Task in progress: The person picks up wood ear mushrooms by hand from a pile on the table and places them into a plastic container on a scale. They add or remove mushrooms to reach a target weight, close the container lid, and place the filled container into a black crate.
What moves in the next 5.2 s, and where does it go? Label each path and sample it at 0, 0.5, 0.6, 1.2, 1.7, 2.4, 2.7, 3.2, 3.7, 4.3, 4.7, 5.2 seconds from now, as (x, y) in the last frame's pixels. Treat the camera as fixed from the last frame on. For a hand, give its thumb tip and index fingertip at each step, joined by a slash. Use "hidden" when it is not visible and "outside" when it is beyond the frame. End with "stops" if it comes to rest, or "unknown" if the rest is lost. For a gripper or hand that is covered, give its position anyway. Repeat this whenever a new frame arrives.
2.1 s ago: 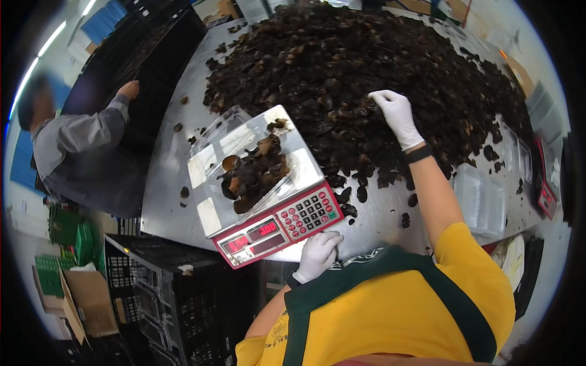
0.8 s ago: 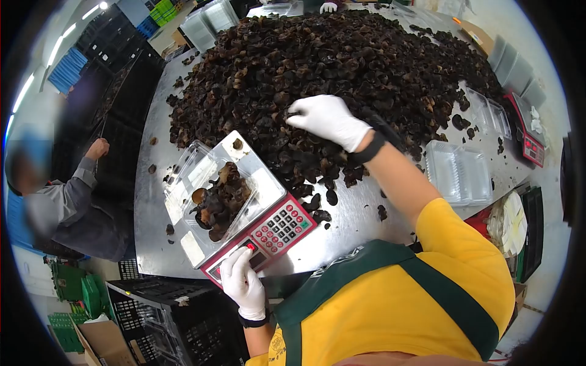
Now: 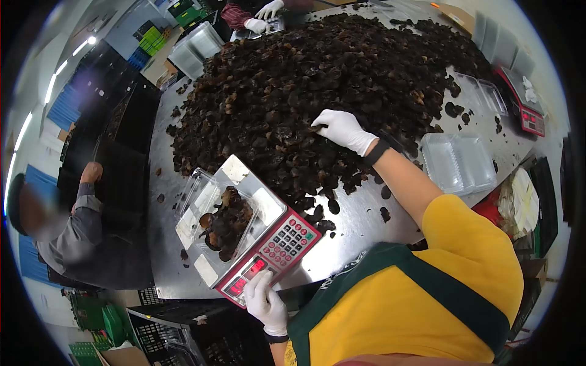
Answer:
dark wood ear mushroom clump: (316, 131) (307, 117) (305, 118) (304, 173) (302, 241) (292, 258) (397, 224) hidden hidden hidden hidden hidden
black wood ear mushroom piece: hidden hidden hidden hidden hidden hidden hidden (210, 226) (374, 255) hidden hidden hidden
left hand: (265, 286)/(268, 275) (283, 287)/(288, 276) (287, 279)/(292, 267) (295, 183)/(290, 166) (301, 247)/(298, 236) (295, 265)/(290, 258) (247, 249)/(239, 237) (204, 238)/(207, 241) (356, 272)/(359, 262) (220, 249)/(200, 235) (237, 256)/(212, 238) (239, 268)/(215, 252)
right hand: (317, 133)/(314, 124) (314, 109)/(306, 114) (310, 109)/(304, 114) (308, 158)/(305, 162) (231, 175)/(229, 173) (295, 256)/(285, 246) (395, 233)/(388, 223) (432, 235)/(426, 226) (374, 259)/(366, 251) (403, 212)/(397, 189) (299, 135)/(288, 104) (302, 113)/(302, 109)

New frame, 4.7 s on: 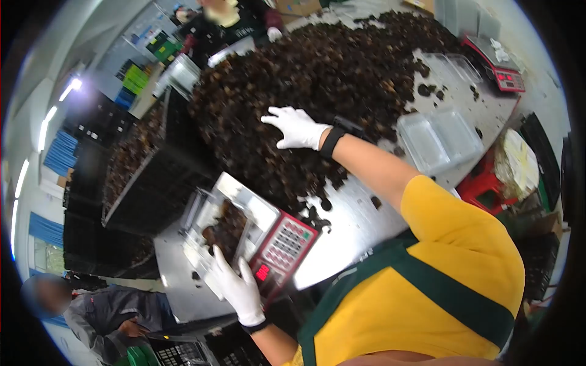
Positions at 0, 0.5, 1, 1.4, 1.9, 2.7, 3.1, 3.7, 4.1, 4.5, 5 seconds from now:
small handful of wood ear mushrooms: hidden (280, 120) (295, 102) (289, 114) (208, 217) (234, 224) stops
brown wood ear mushroom piece: hidden hidden hidden hidden hidden (204, 216) (254, 182) (296, 181) (299, 183) (299, 194) (300, 198)
left hand: (240, 262)/(215, 248) (243, 274)/(219, 261) (256, 284)/(236, 270) (265, 278)/(248, 262) (238, 305)/(219, 294) (235, 321)/(216, 313) (238, 311)/(219, 303) (207, 308)/(190, 295) (248, 253)/(231, 235) (221, 220)/(213, 209) (203, 226)/(202, 222)
right hand: (280, 144)/(265, 118) (280, 124)/(280, 120) (293, 76)/(283, 87) (287, 89)/(274, 99) (200, 229)/(194, 221) (189, 207)/(197, 213) (238, 169)/(240, 182) (282, 171)/(271, 176) (283, 168)/(281, 187) (286, 190)/(280, 195) (284, 193)/(279, 200)

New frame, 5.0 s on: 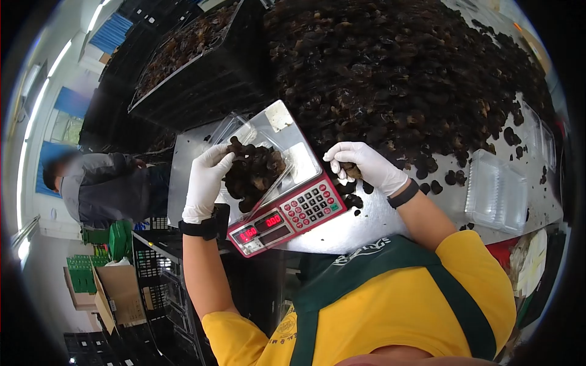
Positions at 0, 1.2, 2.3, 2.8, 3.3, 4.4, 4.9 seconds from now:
clear plastic clamshell container: (248, 163) (248, 163) (247, 163) (242, 178) (248, 179) (191, 341) (199, 344)
small handful of wood ear mushrooms: (266, 165) (266, 165) (266, 163) (253, 167) (259, 164) (194, 341) hidden
brown wood ear mushroom piece: (351, 170) hidden hidden hidden (316, 173) (284, 229) (327, 213)
left hand: (232, 155)/(234, 147) (197, 183)/(195, 172) (199, 159)/(190, 153) (239, 225)/(226, 205) (243, 216)/(220, 195) (195, 365)/(193, 357) (194, 335)/(189, 340)
right hand: (337, 156)/(328, 161) (255, 135)/(257, 133) (296, 149)/(299, 140) (282, 156)/(273, 150) (294, 164)/(279, 150) (259, 220)/(252, 221) (303, 199)/(296, 201)

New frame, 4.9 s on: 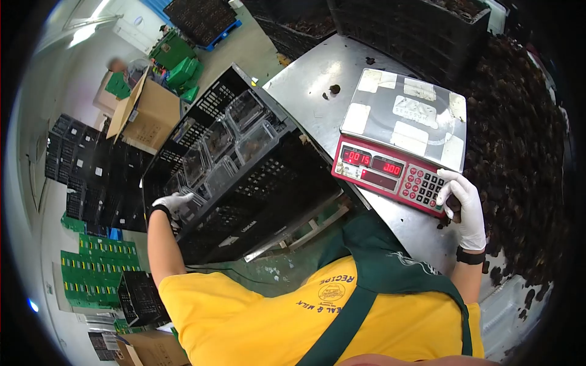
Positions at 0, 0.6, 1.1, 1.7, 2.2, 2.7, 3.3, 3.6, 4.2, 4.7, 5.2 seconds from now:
clear plastic clamshell container: hidden hidden hidden hidden hidden (530, 266) (421, 107) stops
left hand: (193, 195)/(181, 195) (196, 197)/(188, 216) (386, 208)/(400, 191) (430, 236)/(439, 233) (435, 234)/(442, 228) (424, 240)/(432, 234) (366, 195)/(376, 183) (396, 164)/(405, 136) (409, 158)/(420, 145) (407, 157)/(422, 143) (401, 161)/(414, 150)
right hand: (451, 180)/(439, 175) (457, 191)/(445, 187) (462, 237)/(461, 224) unknown

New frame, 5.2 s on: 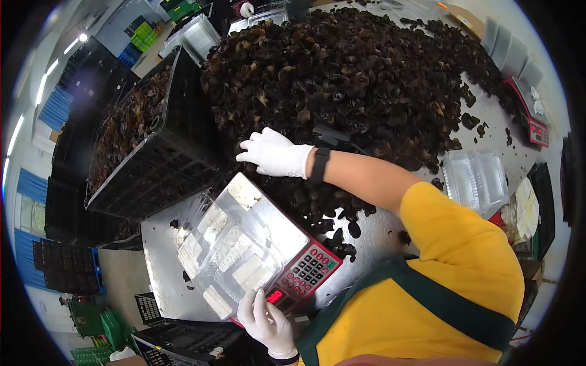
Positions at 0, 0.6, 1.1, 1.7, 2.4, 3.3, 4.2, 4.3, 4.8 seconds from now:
dark wood ear mushroom piece: hidden (322, 129) (374, 259) hidden hidden hidden hidden hidden hidden
large handful of wood ear mushrooms: hidden hidden hidden hidden hidden (329, 178) (352, 195) (351, 191) (226, 251)
dark brown wood ear mushroom piece: hidden hidden hidden hidden hidden hidden (358, 252) (348, 269) (228, 327)
left hand: (267, 303)/(260, 293) (280, 313)/(275, 301) (374, 263)/(373, 244) (386, 281)/(392, 271) (356, 288)/(361, 279) (252, 307)/(249, 296) (352, 257)/(353, 249) (343, 278)/(340, 270) (234, 329)/(220, 321)
right hand: (259, 164)/(248, 156) (313, 121)/(316, 124) (384, 258)/(380, 253) (445, 249)/(448, 234) (330, 210)/(321, 196) (314, 162)/(306, 170) (347, 175)/(337, 183) (343, 172)/(333, 178) (197, 243)/(197, 250)

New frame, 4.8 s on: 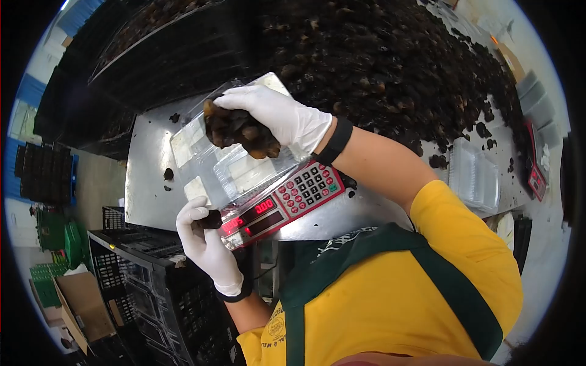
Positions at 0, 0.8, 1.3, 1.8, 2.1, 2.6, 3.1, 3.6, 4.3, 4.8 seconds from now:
large handful of wood ear mushrooms: (238, 130) (244, 150) (248, 156) stops
dark brown wood ear mushroom piece: (208, 221) (239, 180) (239, 214) (310, 208) (293, 215) (378, 211) hidden hidden hidden hidden
handful of wood ear mushrooms: hidden hidden hidden hidden hidden hidden hidden hidden (403, 97) (369, 124)
left hand: (213, 227)/(201, 209) (242, 188)/(236, 183) (246, 217)/(236, 185) (308, 211)/(292, 162) (296, 222)/(265, 174) (370, 223)/(379, 188) (349, 231)/(358, 209) (337, 219)/(344, 209) (335, 218)/(345, 208) (335, 222)/(346, 214)
right hand: (220, 99)/(213, 111) (223, 136)/(219, 136) (291, 156)/(280, 148) (291, 129)/(286, 121) (266, 119)/(265, 110) (379, 192)/(358, 198) (443, 222)/(443, 211) (390, 117)/(390, 113) (403, 102)/(399, 98) (372, 123)/(366, 113)

